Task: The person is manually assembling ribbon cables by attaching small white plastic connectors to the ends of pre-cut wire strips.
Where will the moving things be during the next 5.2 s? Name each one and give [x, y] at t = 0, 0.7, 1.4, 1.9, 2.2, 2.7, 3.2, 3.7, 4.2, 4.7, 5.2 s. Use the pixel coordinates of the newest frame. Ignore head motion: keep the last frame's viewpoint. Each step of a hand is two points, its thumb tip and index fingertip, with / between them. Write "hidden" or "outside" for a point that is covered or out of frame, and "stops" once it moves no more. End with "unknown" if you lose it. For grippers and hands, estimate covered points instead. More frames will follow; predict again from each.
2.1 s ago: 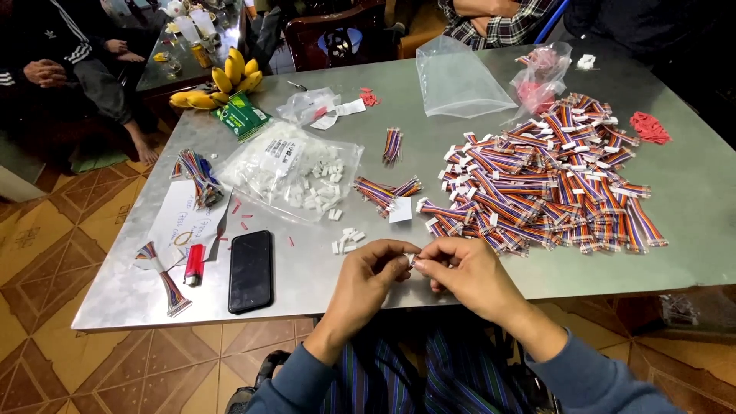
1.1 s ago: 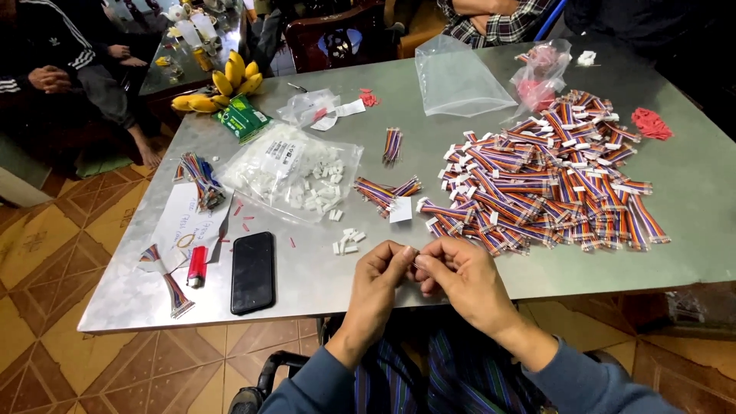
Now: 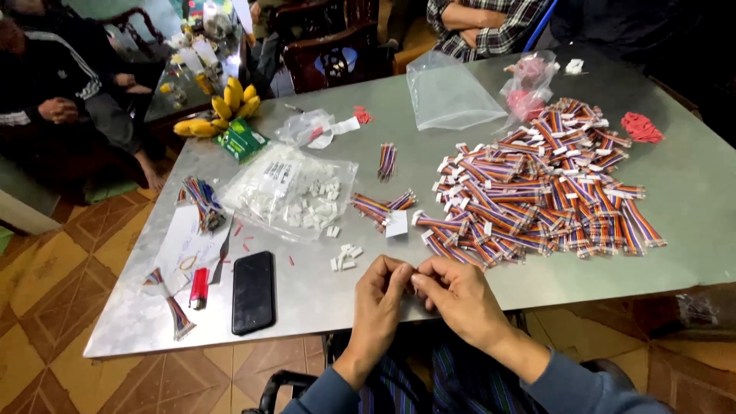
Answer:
striped ribbon cable with white connector: [416, 276] [436, 259] [434, 256] [435, 256] [438, 241] [443, 251] stops
striped ribbon cable: hidden [381, 205] [388, 211] [387, 176] [398, 203] [417, 256] [423, 280] [429, 304] [432, 327] stops
left hand: [408, 265]/[408, 282] [355, 202]/[362, 201] [366, 209]/[373, 214] [363, 194]/[373, 182] [395, 224]/[395, 215] [419, 280]/[402, 256] [426, 305]/[406, 256] [414, 288]/[412, 271] [423, 295]/[421, 297] stops
right hand: [413, 277]/[420, 295] [433, 266]/[430, 271] [431, 262]/[429, 257] [434, 261]/[429, 264] [439, 245]/[431, 240] [411, 279]/[410, 290] [411, 288]/[422, 303] [416, 288]/[431, 301] [415, 305]/[430, 316] [417, 306]/[439, 314] [417, 302]/[439, 314]

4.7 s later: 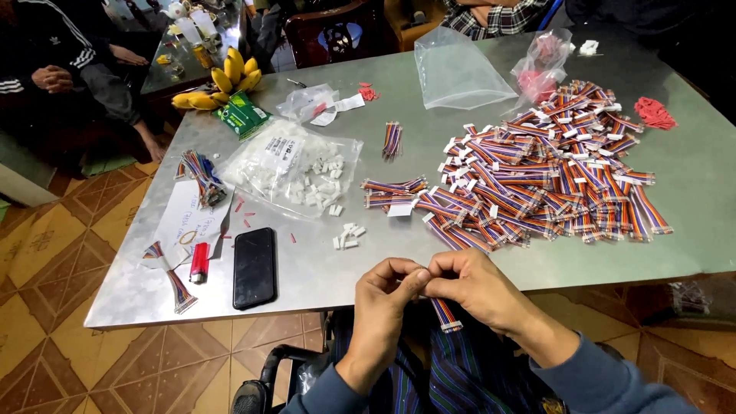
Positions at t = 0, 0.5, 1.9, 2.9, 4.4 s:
striped ribbon cable: [440, 306] [438, 304] [433, 258] [431, 259] [431, 270]
left hand: [427, 272]/[423, 272] [426, 271]/[421, 271] [352, 245]/[350, 239] [409, 250]/[415, 243] [414, 272]/[417, 258]
right hand: [419, 285]/[441, 293] [419, 281]/[441, 293] [428, 258]/[428, 263] [429, 258]/[424, 270] [424, 275]/[423, 278]

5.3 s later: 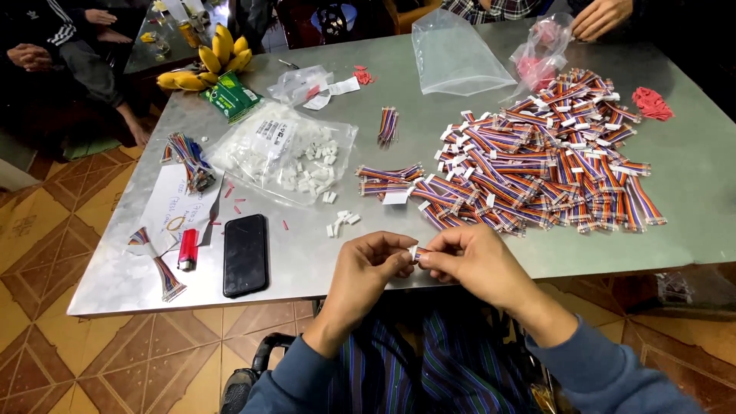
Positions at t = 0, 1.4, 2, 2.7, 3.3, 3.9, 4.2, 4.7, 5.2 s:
striped ribbon cable: [428, 255] [418, 249] [421, 247] [443, 233] [455, 209] [459, 199] [468, 211] stops
small white plastic connector: [413, 252] [408, 244] [411, 241] [420, 225] [434, 191] [437, 189] [444, 197] stops
striped ribbon cable: hidden hidden hidden hidden [384, 179] [393, 179] [433, 234] [429, 240] [434, 252]
left hand: [413, 256]/[415, 245] [402, 237]/[405, 259] [406, 239]/[406, 258] [396, 226]/[404, 225] [353, 182]/[364, 173] [396, 204]/[384, 189] [434, 264]/[421, 249] [424, 256]/[426, 263] [429, 269]/[429, 276]
right hand: [421, 260]/[421, 261] [412, 248]/[411, 257] [410, 253]/[412, 261] [425, 232]/[435, 239] [453, 197]/[458, 192] [432, 204]/[447, 191] [422, 228]/[436, 244] [419, 256]/[418, 264] [425, 249]/[440, 260]

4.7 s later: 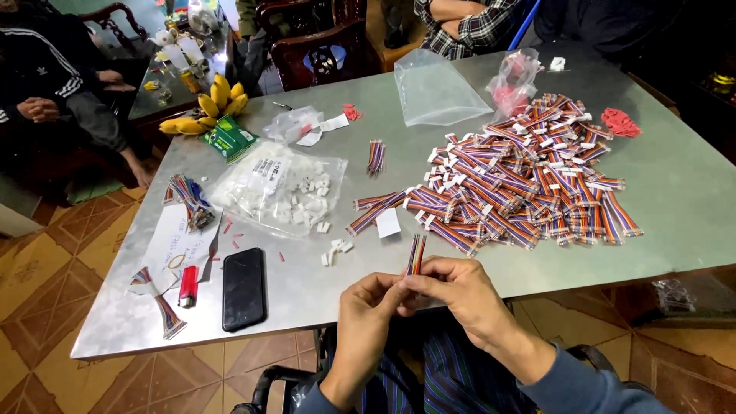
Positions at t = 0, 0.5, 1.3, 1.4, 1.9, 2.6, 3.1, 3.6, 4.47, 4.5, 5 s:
striped ribbon cable: [414, 265] [420, 275] [409, 307] [410, 305] [420, 314] [410, 274] [419, 263] [422, 260] [412, 270] stops
left hand: [409, 280]/[413, 287] [416, 292]/[417, 299] [407, 281]/[404, 284] [407, 280]/[403, 287] [408, 284]/[407, 288] [400, 270]/[397, 278] [348, 245]/[349, 241] [361, 235]/[359, 236] [392, 262]/[398, 252] stops
right hand: [404, 280]/[404, 288] [411, 272]/[425, 282] [405, 293]/[416, 307] [406, 291]/[411, 303] [398, 293]/[412, 307] [403, 277]/[405, 288] [416, 265]/[418, 273] [419, 260]/[424, 273] [410, 270]/[406, 280] stops

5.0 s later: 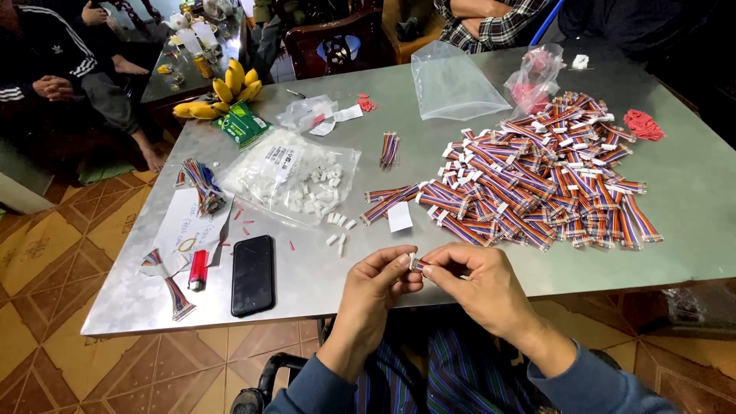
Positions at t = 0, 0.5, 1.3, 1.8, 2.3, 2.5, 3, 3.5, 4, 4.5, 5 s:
right hand: [425, 267]/[422, 276] [427, 269]/[429, 282] [429, 272]/[431, 284] [427, 269]/[436, 285] [428, 264]/[432, 280] [426, 266]/[431, 282] [431, 262]/[430, 276] [423, 265]/[424, 281] stops

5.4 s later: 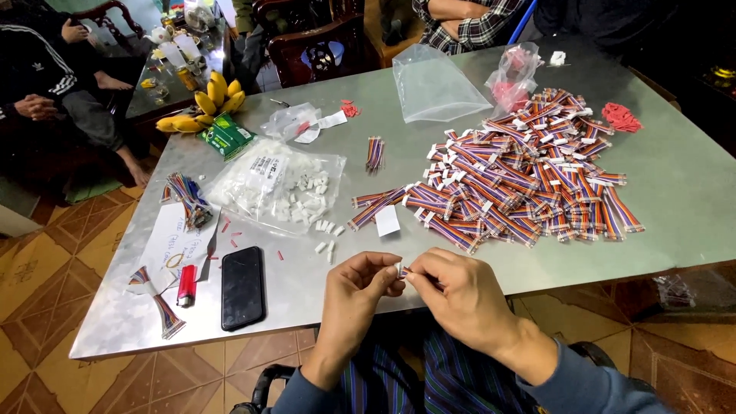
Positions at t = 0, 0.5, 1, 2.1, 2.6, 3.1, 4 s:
right hand: [410, 273]/[419, 285] [404, 273]/[409, 281] [402, 272]/[404, 278] [396, 281]/[399, 285] [404, 273]/[405, 277] [400, 278]/[402, 277] [401, 279]/[399, 283]

